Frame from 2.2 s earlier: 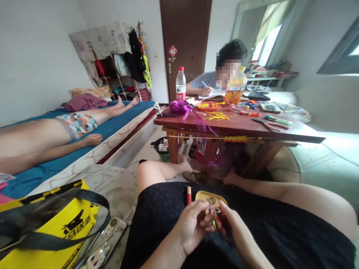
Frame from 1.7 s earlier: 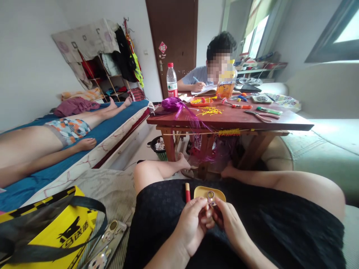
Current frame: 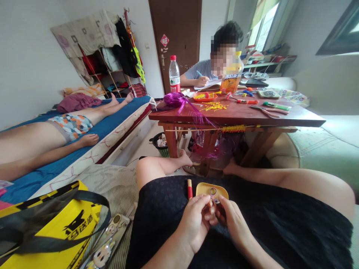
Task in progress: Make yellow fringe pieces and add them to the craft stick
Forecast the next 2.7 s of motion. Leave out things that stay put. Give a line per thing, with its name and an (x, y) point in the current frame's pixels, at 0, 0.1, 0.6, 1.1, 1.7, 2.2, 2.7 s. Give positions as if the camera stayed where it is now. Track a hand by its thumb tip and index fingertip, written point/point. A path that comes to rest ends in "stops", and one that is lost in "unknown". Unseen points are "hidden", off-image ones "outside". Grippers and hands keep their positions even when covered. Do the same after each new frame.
left hand: (213, 196)/(210, 205) (213, 195)/(210, 205) (212, 195)/(210, 204) (213, 195)/(210, 205) (212, 195)/(209, 205) (203, 191)/(202, 204) (202, 190)/(205, 203)
right hand: (215, 195)/(215, 213) (214, 195)/(214, 213) (214, 194)/(215, 214) (214, 195)/(213, 214) (218, 193)/(217, 213) (220, 205)/(217, 203) (217, 193)/(207, 195)

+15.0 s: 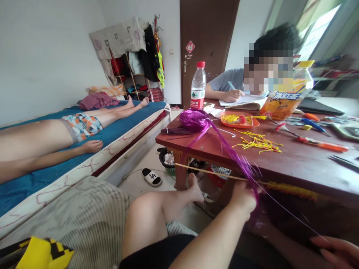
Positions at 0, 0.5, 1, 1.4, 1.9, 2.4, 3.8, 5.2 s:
left hand: (268, 184)/(264, 187) (234, 173)/(236, 171) (218, 170)/(222, 174) (216, 170)/(219, 173) (210, 177)/(215, 180) (209, 184)/(213, 185) (210, 178)/(217, 175) (206, 166)/(205, 166)

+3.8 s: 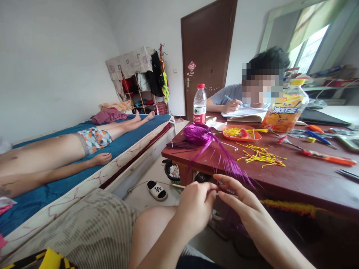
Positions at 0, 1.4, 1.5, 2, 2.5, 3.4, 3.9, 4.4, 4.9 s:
left hand: (216, 192)/(223, 189) (212, 179)/(211, 180) (209, 178)/(208, 178) (215, 187)/(213, 188) (182, 149)/(184, 148) unknown
right hand: (221, 190)/(213, 178) (196, 197)/(193, 193) (196, 195)/(194, 196) (194, 196)/(195, 205) (200, 193)/(201, 201) (215, 192)/(214, 194) (216, 229)/(218, 208) unknown

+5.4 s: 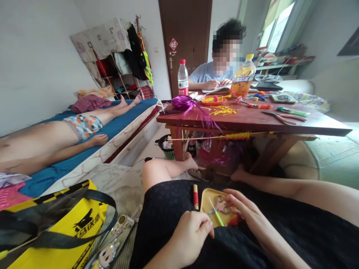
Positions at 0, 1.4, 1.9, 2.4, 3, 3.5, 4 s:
thin purple tinsel strand: hidden hidden hidden hidden (214, 219) (216, 228) hidden
left hand: (210, 224)/(214, 241) (176, 112)/(174, 110) (178, 106)/(176, 105) (201, 172)/(204, 176) (208, 218)/(207, 226) (215, 221)/(215, 231) (211, 216)/(212, 230)

